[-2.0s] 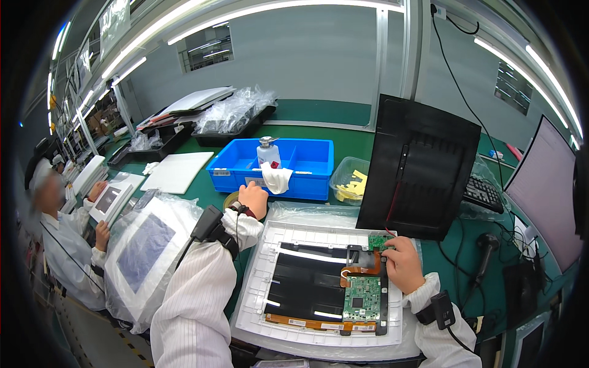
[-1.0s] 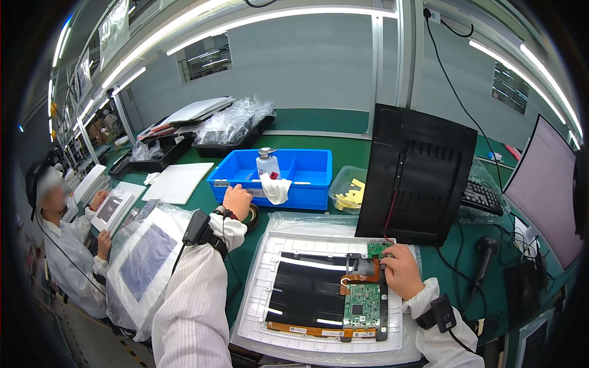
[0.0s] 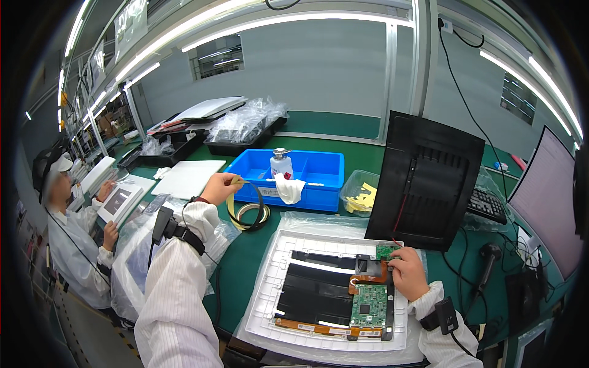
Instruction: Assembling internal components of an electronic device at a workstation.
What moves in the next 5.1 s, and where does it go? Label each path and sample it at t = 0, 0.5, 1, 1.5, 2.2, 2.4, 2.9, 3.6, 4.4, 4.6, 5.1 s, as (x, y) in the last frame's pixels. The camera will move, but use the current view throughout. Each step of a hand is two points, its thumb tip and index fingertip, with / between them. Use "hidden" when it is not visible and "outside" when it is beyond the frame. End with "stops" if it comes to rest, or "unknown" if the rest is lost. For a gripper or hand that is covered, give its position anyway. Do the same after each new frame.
long black tape strip with yellow backing: (250, 197) (248, 189) (293, 211) (348, 236) (336, 237) (340, 238) (338, 238) (316, 228) (289, 215) stops
short piece of black tape: hidden hidden hidden hidden hidden hidden hidden (388, 288) (375, 309) (374, 309) (371, 304)
left hand: (240, 185)/(242, 180) (227, 160)/(231, 170) (299, 174)/(298, 171) (403, 277)/(399, 272) (378, 293)/(376, 290) (378, 294)/(374, 292) (376, 297)/(374, 295) (319, 188)/(316, 184) (365, 315)/(368, 313) (364, 317)/(367, 314) (366, 309)/(365, 306)
right hand: (397, 267)/(392, 266) (397, 266)/(394, 265) (405, 259)/(401, 255) (400, 286)/(396, 278) (383, 298)/(384, 290) (384, 297)/(385, 291) (381, 300)/(383, 294) (389, 290)/(383, 291) (378, 310)/(377, 305) stops

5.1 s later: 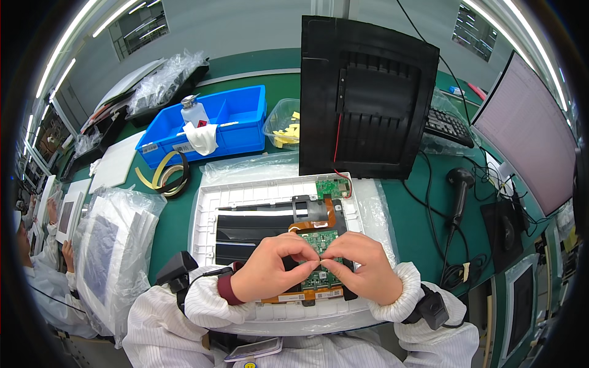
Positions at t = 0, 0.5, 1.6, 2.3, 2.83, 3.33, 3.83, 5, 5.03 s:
short piece of black tape: (320, 261) (321, 260) (320, 258) (321, 261) (354, 222) (350, 219) (342, 224) (335, 219) (335, 219)
left hand: (315, 268)/(314, 265) (314, 266)/(314, 261) (314, 264)/(315, 258) (314, 267)/(314, 259) (271, 144)/(270, 143) (272, 116)/(279, 114) (336, 238)/(339, 226) (327, 214)/(322, 213) (326, 214)/(321, 213)
right hand: (327, 265)/(330, 259) (327, 265)/(325, 258) (326, 265)/(325, 259) (327, 264)/(328, 260) (364, 228)/(359, 226) (359, 223)/(354, 222) (348, 227)/(341, 227) (343, 230)/(343, 230) (342, 230)/(343, 230)

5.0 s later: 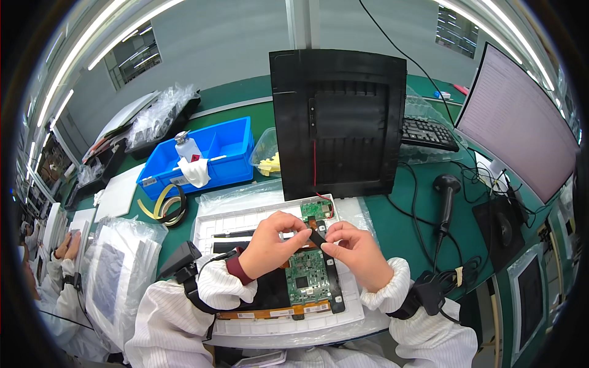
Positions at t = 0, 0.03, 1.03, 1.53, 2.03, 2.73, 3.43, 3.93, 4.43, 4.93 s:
long black tape strip with yellow backing: (167, 205) (167, 205) (167, 205) (167, 205) (167, 205) (167, 205) (167, 205) (167, 205) (172, 206) (127, 182)
left hand: (308, 234)/(304, 233) (308, 235)/(303, 233) (307, 237)/(301, 237) (309, 239)/(307, 237) (298, 232)/(293, 228) (305, 256)/(308, 236) (299, 257)/(301, 237) (168, 192)/(168, 188) (149, 206)/(142, 212) (131, 165)/(131, 183)
right hand: (324, 248)/(325, 248) (323, 248)/(325, 248) (320, 238)/(326, 240) (321, 241)/(327, 243) (323, 240)/(331, 241) (338, 247)/(325, 240) (340, 244)/(322, 238) (342, 247)/(326, 244) (349, 240)/(346, 243) (352, 239)/(348, 239)

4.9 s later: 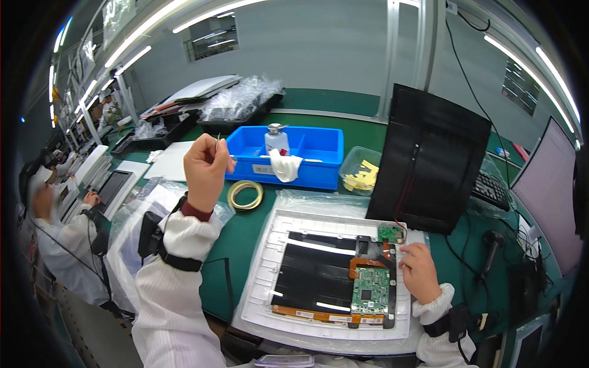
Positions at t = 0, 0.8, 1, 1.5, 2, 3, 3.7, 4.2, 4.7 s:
long black tape strip with yellow backing: (222, 156) (304, 219) (302, 213) stops
left hand: (224, 140)/(218, 158) (355, 267)/(356, 265) (352, 261)/(349, 261) (351, 256)/(347, 257) (348, 252)/(347, 252) (357, 248)/(354, 247) stops
right hand: (406, 266)/(404, 266) (362, 271)/(362, 267) (373, 258)/(373, 257) (372, 256)/(372, 255) (376, 239)/(370, 246) (386, 236)/(384, 246) stops

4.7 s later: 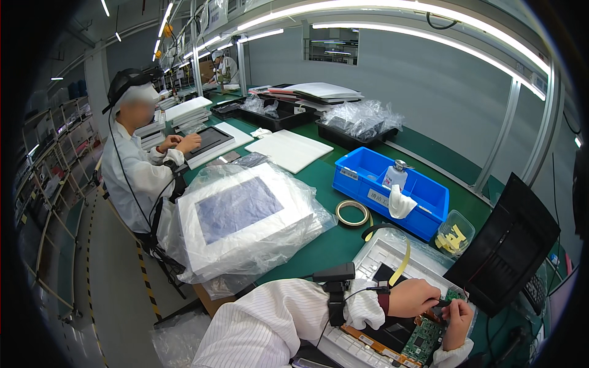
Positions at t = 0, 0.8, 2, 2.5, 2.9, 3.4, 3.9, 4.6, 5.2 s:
long black tape strip with yellow backing: (407, 252) (407, 252) (403, 250) (403, 252) (401, 251) (372, 222) (355, 212) stops
short piece of black tape: hidden hidden hidden hidden hidden (436, 310) (426, 315) (420, 317) (386, 309)
left hand: (435, 303)/(430, 301) (434, 304)/(430, 301) (427, 306)/(426, 303) (426, 309)/(423, 308) (425, 313)/(421, 314) (418, 242)/(419, 242) (416, 315)/(416, 314) (412, 320)/(413, 317) (370, 314)/(370, 315)
right hand: (454, 300)/(448, 306) (454, 299)/(447, 306) (445, 305)/(440, 304) (428, 315)/(432, 310) (423, 318)/(426, 314) (437, 313)/(436, 309) (429, 318)/(426, 313) (422, 322)/(420, 317) (438, 333)/(433, 324)

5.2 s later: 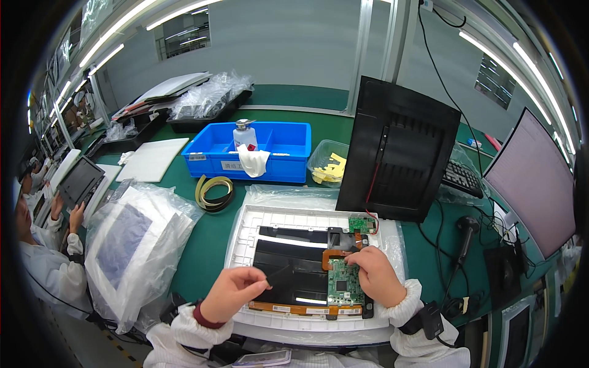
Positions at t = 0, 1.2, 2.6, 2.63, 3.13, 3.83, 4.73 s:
short piece of black tape: (278, 273) (292, 306) (349, 262) (349, 262) (350, 266) (370, 236) (351, 234)
left hand: (263, 286)/(266, 286) (281, 318)/(285, 314) (344, 267)/(345, 262) (343, 268)/(344, 263) (344, 272)/(345, 267) (312, 151)/(314, 149) (335, 239)/(341, 233)
right hand: (362, 267)/(349, 262) (358, 265)/(343, 263) (354, 267)/(356, 262) (354, 267)/(356, 263) (355, 270)/(355, 266) (381, 239)/(374, 238) (362, 236)/(355, 242)

